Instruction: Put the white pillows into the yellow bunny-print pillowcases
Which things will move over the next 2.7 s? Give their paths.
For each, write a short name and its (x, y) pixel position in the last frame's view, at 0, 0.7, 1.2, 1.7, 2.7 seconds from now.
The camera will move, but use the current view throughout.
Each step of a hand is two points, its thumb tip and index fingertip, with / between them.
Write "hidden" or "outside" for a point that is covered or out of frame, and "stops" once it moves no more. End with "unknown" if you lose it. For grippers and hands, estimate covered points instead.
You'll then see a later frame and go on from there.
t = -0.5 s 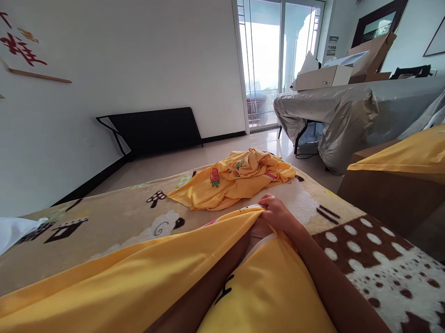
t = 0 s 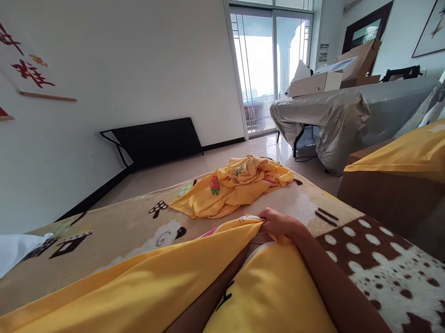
yellow bunny-print pillowcase: (188, 277) (194, 269) (191, 290) outside (223, 319)
right hand: (256, 231)/(255, 234) (265, 212)/(263, 210) unknown

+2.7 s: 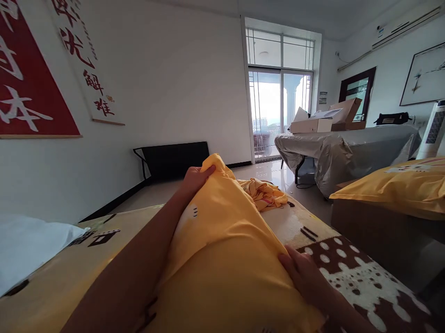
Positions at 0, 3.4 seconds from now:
yellow bunny-print pillowcase: (226, 259) (160, 260)
left hand: (222, 167)/(215, 176) (91, 263)/(107, 247)
right hand: (280, 254)/(283, 269) (213, 295)/(218, 295)

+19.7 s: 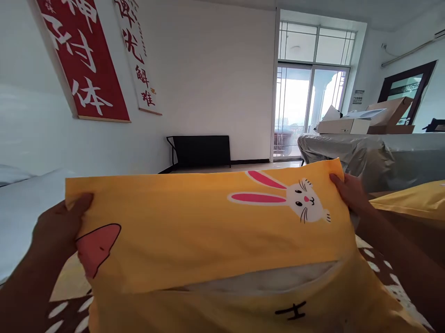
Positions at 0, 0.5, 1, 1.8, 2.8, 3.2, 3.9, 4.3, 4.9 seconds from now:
yellow bunny-print pillowcase: (216, 250) (220, 249) (239, 249) (243, 244) (251, 277) (248, 276) (246, 246) (241, 250) (245, 245)
white pillow: (257, 278) (254, 271) (241, 247) (247, 224) (242, 231) (242, 228) (242, 235) (241, 236) (242, 231)
right hand: (333, 173)/(335, 182) (332, 175)/(334, 183) (302, 195)/(302, 197) (267, 222)/(261, 213) (353, 292)/(341, 263) (319, 236)/(315, 235) (271, 220)/(268, 217) (294, 214)/(294, 213) (298, 222)/(298, 226)

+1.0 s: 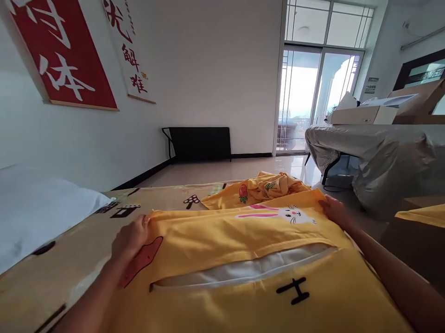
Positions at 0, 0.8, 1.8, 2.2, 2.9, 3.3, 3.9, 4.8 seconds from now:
yellow bunny-print pillowcase: (240, 273) (248, 290) (258, 328) outside (251, 281) (244, 285) (250, 287) (246, 307)
white pillow: (243, 269) (253, 254) (245, 254) (247, 268) (246, 263) (244, 261) (246, 262) (245, 266)
right hand: (322, 203)/(322, 205) (285, 253)/(273, 235) outside/(396, 317) (373, 285)/(359, 275) (287, 245)/(280, 236) (316, 232)/(312, 227) (328, 250)/(327, 255) (185, 312)/(168, 315)

